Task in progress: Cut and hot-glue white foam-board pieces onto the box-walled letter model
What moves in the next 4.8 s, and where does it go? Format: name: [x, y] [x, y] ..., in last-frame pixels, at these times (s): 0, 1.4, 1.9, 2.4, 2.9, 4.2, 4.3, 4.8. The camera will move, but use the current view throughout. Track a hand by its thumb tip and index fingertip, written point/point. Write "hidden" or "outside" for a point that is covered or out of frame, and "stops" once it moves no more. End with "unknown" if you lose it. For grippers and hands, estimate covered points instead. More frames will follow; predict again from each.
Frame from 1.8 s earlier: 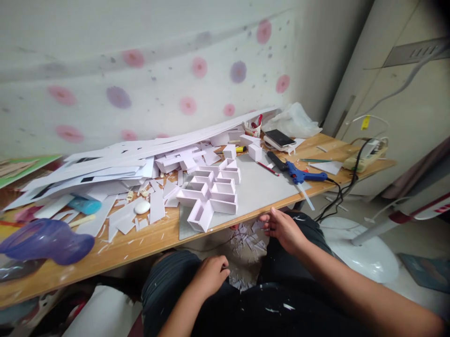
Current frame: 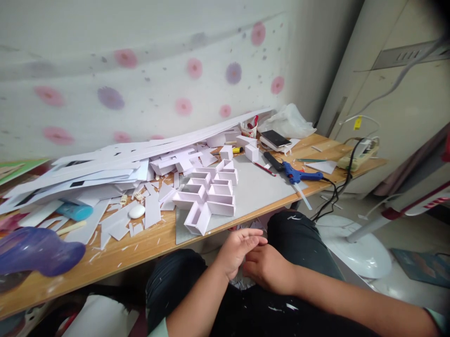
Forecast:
left hand: [260, 237]/[263, 234] [233, 239]/[233, 245] [228, 243]/[226, 247] [228, 246]/[228, 250] [224, 242]/[225, 244] [242, 262]/[244, 256] [248, 266]/[248, 259] [248, 271]/[250, 275]
right hand: [244, 269]/[247, 278] [239, 263]/[226, 235] [238, 263]/[224, 236] [236, 266]/[226, 231] [237, 279]/[223, 236] [249, 261]/[226, 227] [250, 263]/[225, 230] [246, 278]/[221, 239]

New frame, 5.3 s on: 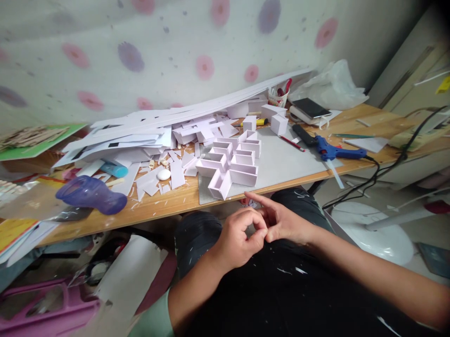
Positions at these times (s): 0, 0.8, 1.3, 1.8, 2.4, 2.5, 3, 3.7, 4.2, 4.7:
left hand: [264, 229]/[265, 235] [260, 223]/[262, 230] [247, 214]/[249, 220] [246, 216]/[247, 220] [244, 214]/[245, 218] [245, 211]/[246, 213] [247, 213]/[251, 215] [242, 208]/[245, 206] [242, 212]/[246, 214] [244, 216]/[246, 218]
right hand: [267, 245]/[244, 195] [265, 218]/[246, 195] [273, 196]/[246, 194] [274, 209]/[254, 189] [283, 216]/[260, 190] [290, 216]/[264, 194] [272, 246]/[258, 216] [265, 249]/[253, 220] [266, 249]/[253, 225] [267, 253]/[256, 230]

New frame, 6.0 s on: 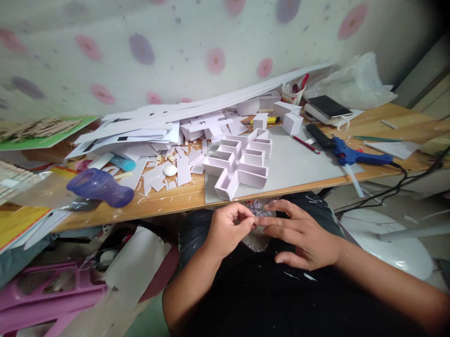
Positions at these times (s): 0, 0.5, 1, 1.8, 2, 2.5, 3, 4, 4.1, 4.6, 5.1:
left hand: [253, 218]/[253, 220] [252, 219]/[251, 222] [258, 220]/[255, 220] [256, 227]/[256, 223] [259, 219]/[258, 218] [255, 210]/[257, 216] [274, 216]/[274, 215] [270, 219]/[272, 226] [270, 219]/[272, 225] [259, 208]/[258, 208] [260, 208]/[262, 209]
right hand: [276, 263]/[263, 234] [275, 264]/[261, 235] [281, 266]/[265, 234] [291, 205]/[284, 200] [292, 199]/[282, 195] [288, 211]/[278, 203] [279, 207]/[272, 198] [275, 207]/[270, 196] [276, 206]/[270, 195] [266, 215]/[260, 204] [264, 206]/[263, 210]

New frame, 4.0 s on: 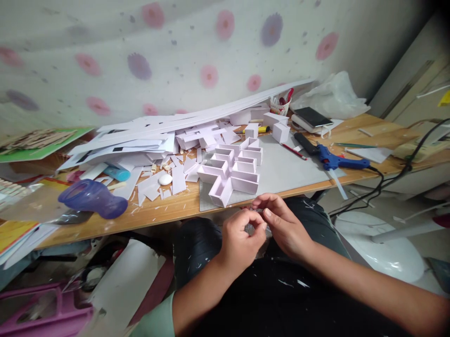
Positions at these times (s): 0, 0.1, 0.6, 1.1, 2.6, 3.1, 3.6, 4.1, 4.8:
box-walled white foam letter model: [231, 169] [231, 169] [231, 169] [231, 169] [242, 164] [242, 164] [247, 166] [249, 166] [248, 170]
flat white foam letter cutout: [200, 134] [200, 134] [200, 134] [200, 134] [200, 134] [206, 130] [212, 142] [245, 161] [247, 164]
left hand: [261, 223]/[263, 230] [261, 223]/[263, 229] [251, 213]/[250, 213] [252, 213]/[254, 214] [208, 144]/[207, 150] [207, 138]/[207, 144] [216, 167]/[213, 180] [248, 189]/[244, 204] [220, 179]/[219, 167]
right hand: [266, 211]/[261, 201] [266, 211]/[261, 201] [257, 220]/[252, 209] [256, 211]/[255, 215] [273, 169]/[269, 160] [273, 171]/[269, 161] [276, 173]/[272, 163] [283, 172]/[278, 158] [279, 173]/[273, 163]

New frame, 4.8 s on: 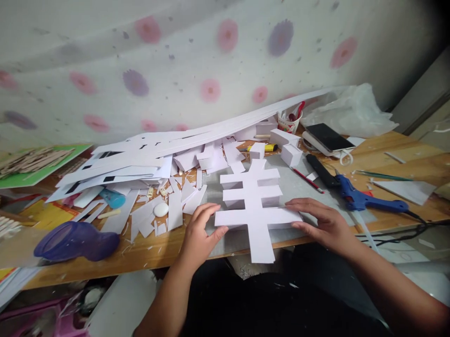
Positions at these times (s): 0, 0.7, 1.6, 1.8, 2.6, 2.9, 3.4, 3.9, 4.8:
flat white foam letter cutout: [254, 206] [254, 205] [256, 202] [257, 203] [253, 201] [254, 202] [212, 185] stops
blue hot glue gun: [359, 198] [359, 198] [359, 198] [359, 198] [359, 198] [358, 196] [363, 205] [304, 206] [299, 200]
left hand: [222, 225]/[220, 208] [225, 223]/[225, 211] [229, 226]/[226, 213] [230, 226]/[226, 212] [226, 223]/[224, 210] [225, 223]/[224, 211] [208, 220]/[210, 209] stops
right hand: [294, 223]/[287, 209] [294, 221]/[288, 209] [299, 216]/[295, 207] [298, 216]/[294, 207] [371, 198]/[356, 188] [381, 205]/[363, 185] [361, 220]/[353, 216] [307, 221]/[297, 212] [298, 212]/[291, 206]

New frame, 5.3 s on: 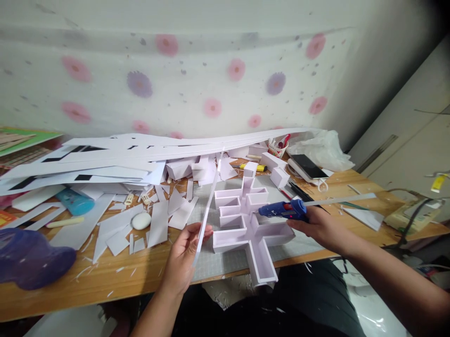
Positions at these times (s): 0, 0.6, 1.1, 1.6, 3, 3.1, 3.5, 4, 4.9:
blue hot glue gun: [290, 211] [286, 202] [279, 199] [275, 189] [274, 183] [274, 182] [267, 181] [264, 181] hidden

